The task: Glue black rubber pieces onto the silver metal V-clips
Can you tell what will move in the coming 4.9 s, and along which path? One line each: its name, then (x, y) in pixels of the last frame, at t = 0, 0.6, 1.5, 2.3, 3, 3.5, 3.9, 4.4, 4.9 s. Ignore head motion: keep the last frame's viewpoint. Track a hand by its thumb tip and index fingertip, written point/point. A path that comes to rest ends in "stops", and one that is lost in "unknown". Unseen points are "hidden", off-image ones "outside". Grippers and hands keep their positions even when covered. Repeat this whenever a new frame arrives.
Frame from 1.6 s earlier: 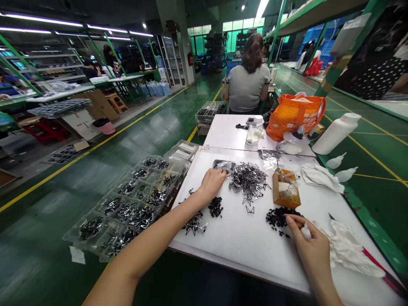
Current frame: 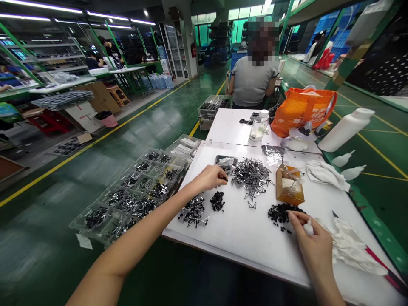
left hand: (229, 186)/(227, 181) (227, 201)/(226, 195) (228, 185)/(229, 177) (228, 173)/(229, 167) (232, 173)/(231, 168) (231, 165)/(229, 162) (230, 197)/(228, 193) (241, 204)/(239, 200) (271, 216)/(268, 210)

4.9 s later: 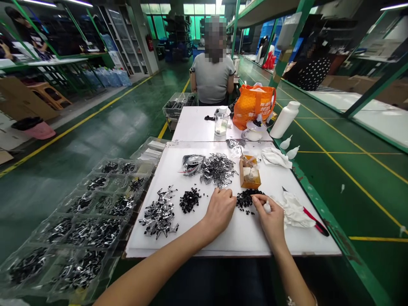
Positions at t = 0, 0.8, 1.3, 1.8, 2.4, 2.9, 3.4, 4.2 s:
small white glue bottle with long nozzle: (267, 207) (268, 208) (273, 209) (322, 237) (325, 224) (323, 222) (330, 213) (356, 225)
silver metal V-clip: (221, 198) (221, 198) (221, 198) (223, 201) (226, 205) (225, 206) (213, 210) (210, 224)
left hand: (237, 207)/(235, 201) (210, 201)/(209, 196) (222, 202)/(222, 195) (224, 203)/(225, 205) (253, 224)/(255, 213) (223, 208)/(226, 204) (214, 211)/(213, 201) (212, 221)/(211, 214)
right hand: (252, 196)/(253, 197) (254, 197)/(254, 198) (262, 195)/(257, 195) (308, 232)/(313, 222) (315, 214)/(304, 213) (314, 213)/(305, 212) (321, 204)/(309, 203) (347, 214)/(330, 211)

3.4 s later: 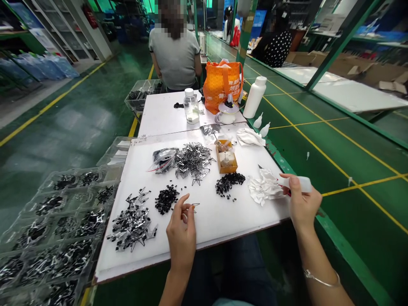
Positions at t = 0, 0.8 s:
small white glue bottle with long nozzle: (298, 184) (320, 190)
silver metal V-clip: (193, 206) (189, 222)
left hand: (191, 207)/(190, 197) (188, 220)/(188, 212)
right hand: (291, 177)/(281, 177) (312, 181)/(299, 181)

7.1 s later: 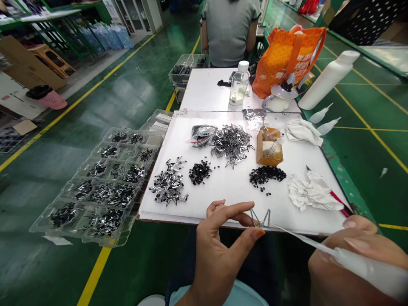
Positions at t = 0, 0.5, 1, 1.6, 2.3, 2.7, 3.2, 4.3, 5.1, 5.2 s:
small white glue bottle with long nozzle: hidden (366, 270) (393, 237) (330, 203) (209, 183) (261, 200) (299, 226) (298, 228) (295, 233) (292, 233)
silver metal V-clip: (260, 221) (260, 221) (257, 217) (233, 207) (218, 221) (221, 214) (232, 208) (244, 210) (254, 214) (256, 216)
small black rubber piece: hidden hidden hidden hidden hidden (244, 183) hidden hidden (272, 222) (265, 223)
left hand: (262, 226)/(256, 207) (261, 226)/(254, 206) (257, 220)/(250, 202) (230, 204)/(226, 191) (213, 221)/(213, 203) (219, 213)/(219, 206) (231, 212)/(229, 208) (242, 214)/(243, 213) (255, 219)/(256, 216) (258, 220)/(258, 217)

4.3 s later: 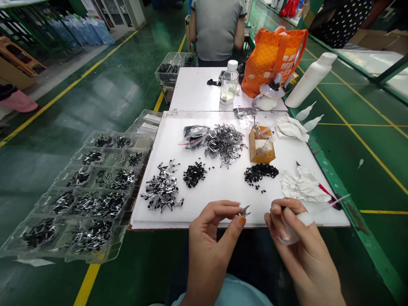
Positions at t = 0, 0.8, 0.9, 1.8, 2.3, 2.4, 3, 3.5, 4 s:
small white glue bottle with long nozzle: (297, 225) (294, 231) (292, 231) (293, 232) (293, 231) (292, 228) (280, 149) (319, 202) (322, 204)
silver metal V-clip: (244, 212) (254, 216) (257, 218) (263, 220) (264, 222) (263, 222) (241, 216) stops
small black rubber piece: hidden (271, 221) (264, 223) (264, 225) (263, 225) (263, 226) hidden hidden hidden
thin metal applicator stick: hidden hidden hidden (254, 125) (254, 125) (254, 125) (261, 141) (284, 193) (311, 192)
left hand: (242, 216)/(243, 215) (256, 220)/(256, 217) (258, 221)/(259, 218) (266, 228)/(265, 224) (266, 226)/(266, 223) (265, 226)/(265, 223) (232, 217)/(238, 219) (229, 217)/(234, 219) (230, 217)/(234, 219)
right hand: (282, 207)/(280, 206) (268, 220)/(273, 221) (261, 222)/(269, 223) (262, 223)/(268, 226) (262, 222)/(270, 221) (262, 221)/(272, 217) (260, 144)/(262, 142) (345, 176)/(323, 189) (345, 181)/(328, 192)

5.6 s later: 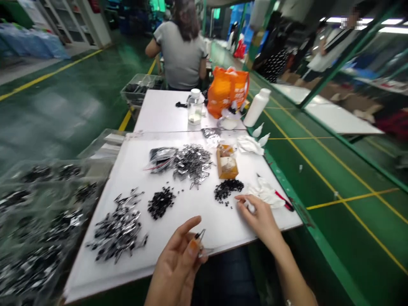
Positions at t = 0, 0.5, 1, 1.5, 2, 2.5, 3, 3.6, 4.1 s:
small white glue bottle with long nozzle: (251, 207) (254, 202) (262, 230) (255, 248) (250, 261) (242, 265) (245, 264) (244, 269) (243, 168)
silver metal V-clip: (201, 241) (201, 242) (200, 244) (205, 252) (204, 254) (215, 257) (221, 252) (213, 255) (196, 258)
small black rubber piece: hidden hidden (192, 241) (196, 252) (196, 256) (203, 269) (204, 266) (204, 264) (188, 266)
small black rubber piece: hidden hidden (252, 222) (243, 233) (233, 246) (221, 258) (226, 250) (218, 254) (202, 257)
right hand: (241, 202)/(235, 199) (242, 195)/(237, 194) (250, 221)/(242, 216) (244, 241)/(248, 241) (229, 246)/(236, 243) (215, 258)/(228, 258) (218, 252)/(231, 250) (216, 259)/(226, 240) (224, 163)/(227, 162)

